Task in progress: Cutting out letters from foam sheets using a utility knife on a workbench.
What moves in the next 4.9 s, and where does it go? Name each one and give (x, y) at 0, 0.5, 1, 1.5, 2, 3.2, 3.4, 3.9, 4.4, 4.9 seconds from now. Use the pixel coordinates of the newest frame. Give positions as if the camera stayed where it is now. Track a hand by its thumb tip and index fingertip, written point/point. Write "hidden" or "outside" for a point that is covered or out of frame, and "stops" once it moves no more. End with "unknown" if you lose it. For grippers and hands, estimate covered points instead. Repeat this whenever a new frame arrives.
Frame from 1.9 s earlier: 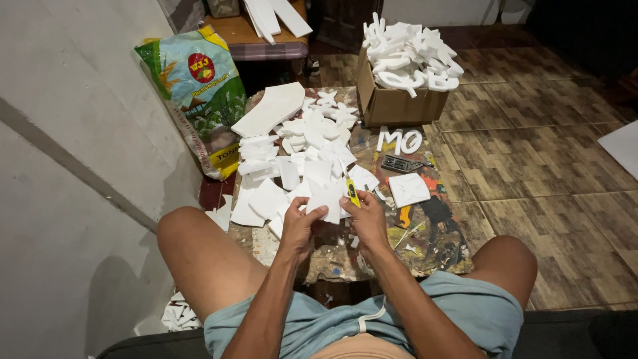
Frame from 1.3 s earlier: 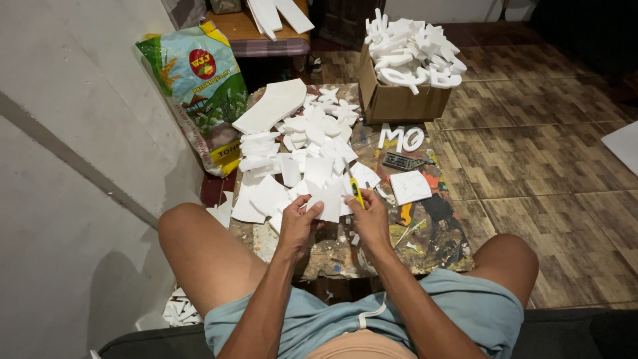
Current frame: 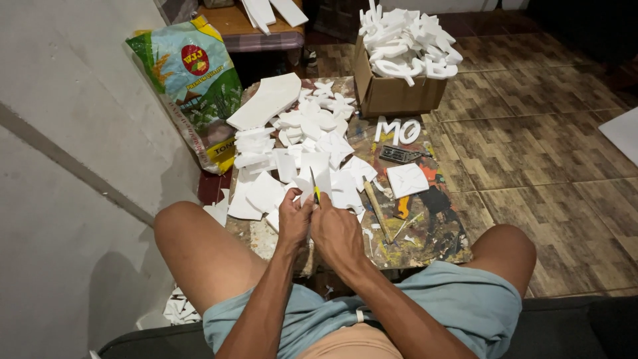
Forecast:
yellow utility knife: (316, 191) (315, 197) (314, 196) (315, 197) (319, 198) (328, 191) (327, 197) (328, 197) (345, 164) (328, 179)
small white foam piece: (313, 186) (312, 187) (311, 187) (311, 187) (311, 189) (314, 197) (312, 198) (313, 198) (318, 196) (324, 205)
right hand: (314, 210)/(320, 200) (311, 217)/(318, 206) (317, 221)/(317, 204) (317, 219)/(317, 208) (325, 216)/(320, 204) (339, 206)/(332, 195) (333, 210)/(330, 203) (332, 211)/(338, 222) (353, 180)/(351, 173) (327, 199)/(326, 173)

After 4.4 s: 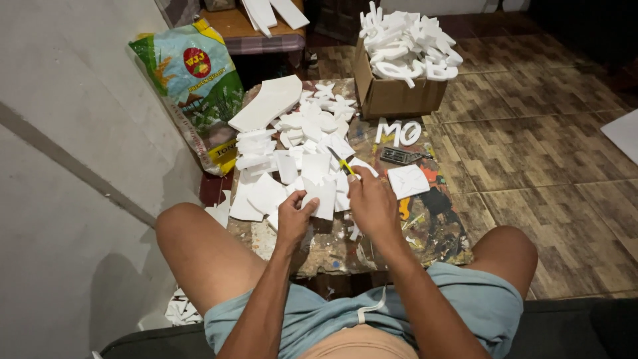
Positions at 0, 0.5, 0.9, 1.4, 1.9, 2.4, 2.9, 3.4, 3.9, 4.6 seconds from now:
yellow utility knife: (346, 166) (328, 181) (330, 180) (341, 176) (351, 172) (345, 187) (338, 191) (333, 199) (330, 201) (330, 203)
left hand: (315, 200)/(312, 193) (322, 205)/(317, 198) (329, 208)/(323, 198) (317, 207)/(312, 201) (314, 200)/(309, 197) (310, 199)/(309, 193) (312, 198)/(311, 195) stops
right hand: (354, 181)/(352, 174) (328, 200)/(327, 174) (330, 195)/(330, 175) (339, 187)/(343, 168) (351, 174)/(353, 176) (344, 194)/(343, 189) (339, 203)/(339, 191) (336, 210)/(334, 199) (327, 213)/(327, 206) (332, 210)/(329, 210)

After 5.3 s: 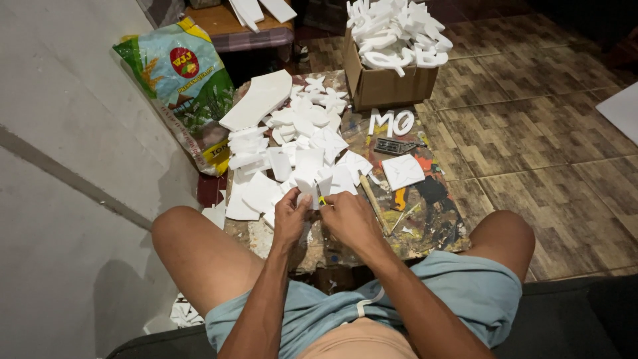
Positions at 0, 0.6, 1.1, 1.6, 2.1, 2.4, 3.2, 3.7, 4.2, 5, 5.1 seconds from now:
yellow utility knife: (322, 199) (322, 199) (331, 185) (324, 193) (328, 192) (354, 161) (351, 179) (354, 186) (348, 187) (334, 199) (333, 200)
left hand: (309, 195)/(310, 187) (311, 195)/(311, 187) (310, 195)/(311, 190) (310, 196)/(311, 189) (312, 199)/(313, 190) (304, 197)/(302, 190) (301, 194)/(300, 188) (305, 197)/(304, 187) (320, 193)/(308, 187) (303, 193)/(285, 176) (303, 193)/(284, 175)
right hand: (325, 208)/(321, 211) (329, 208)/(322, 206) (333, 200)/(330, 196) (328, 204)/(331, 212) (331, 198)/(339, 208) (354, 173)/(353, 171) (350, 189)/(351, 180) (346, 193)/(349, 181) (339, 195)/(346, 192) (343, 216)/(338, 204) (341, 216)/(337, 205)

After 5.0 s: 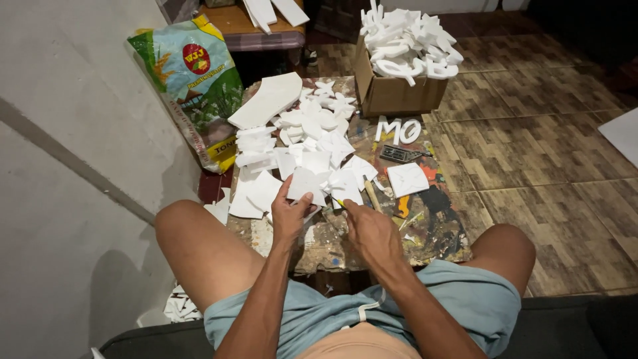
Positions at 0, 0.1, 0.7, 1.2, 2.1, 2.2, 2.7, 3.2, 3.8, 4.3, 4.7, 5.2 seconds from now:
yellow utility knife: (341, 202) (340, 203) (335, 204) (334, 206) (332, 208) (332, 207) (330, 207) (331, 210) (331, 208) (354, 194) (351, 177) (356, 176)
small white foam piece: (308, 185) (308, 185) (308, 188) (308, 188) (306, 188) (307, 187) (305, 186) (303, 185) (303, 185) (299, 185) (315, 186) (318, 202)
left hand: (310, 194)/(292, 176) (310, 194)/(291, 175) (311, 194)/(295, 174) (311, 195)/(296, 175) (310, 194)/(294, 175) (310, 194)/(294, 174) (308, 195)/(292, 176) (306, 192)/(288, 175) (306, 191)/(288, 176) (304, 188)/(291, 186) (326, 193)/(313, 188) (321, 197)/(316, 190)
right hand: (349, 220)/(344, 207) (347, 219)/(343, 208) (343, 219)/(339, 207) (347, 224)/(339, 217) (339, 224)/(337, 223) (340, 224)/(336, 218) (338, 222)/(334, 214) (339, 230)/(335, 221) (339, 227)/(333, 220) (354, 206)/(352, 200) (341, 187)/(348, 180) (342, 188)/(348, 176)

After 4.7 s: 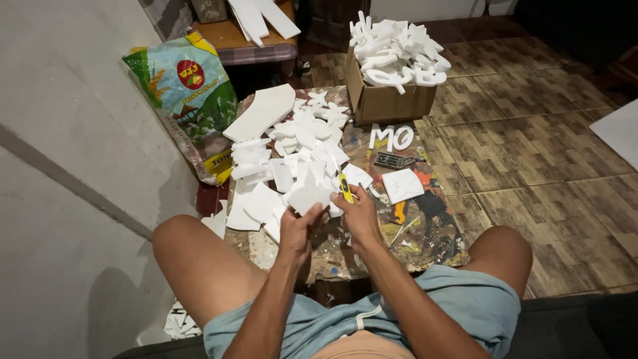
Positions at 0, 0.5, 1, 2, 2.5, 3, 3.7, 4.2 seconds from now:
yellow utility knife: (345, 186) (350, 185) (331, 202) (327, 204) stops
small white foam piece: (310, 196) (313, 212) (307, 208) stops
left hand: (320, 203)/(308, 199) (316, 208)/(311, 201) (307, 202)/(301, 197) stops
right hand: (335, 197)/(342, 189) (336, 198)/(342, 186) (332, 218)/(331, 207) (329, 223)/(332, 210) (326, 225)/(329, 214) (324, 229)/(328, 216) (327, 225)/(328, 214) (326, 220)/(330, 224)

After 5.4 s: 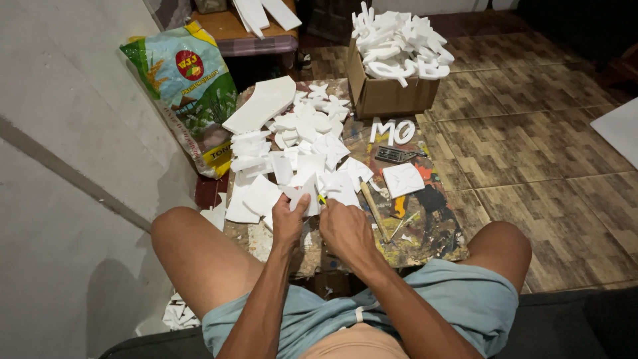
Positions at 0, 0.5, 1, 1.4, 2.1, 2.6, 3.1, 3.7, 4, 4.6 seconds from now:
yellow utility knife: (322, 199) (321, 202) (321, 203) (321, 202) (321, 201) (325, 205) (342, 194) (332, 208) stops
left hand: (309, 194)/(302, 190) (302, 195)/(298, 189) (303, 193)/(298, 188) (303, 194)/(299, 191) (306, 195)/(303, 189) (308, 196)/(303, 191) (300, 195)/(295, 191) (296, 194)/(289, 189) (295, 194)/(288, 190) (301, 195)/(294, 189)
right hand: (323, 211)/(323, 216) (323, 215)/(322, 219) (325, 214)/(323, 212) (324, 212)/(320, 214) (325, 210)/(320, 214) (333, 210)/(328, 219) (352, 208)/(344, 202) (343, 227)/(333, 214) stops

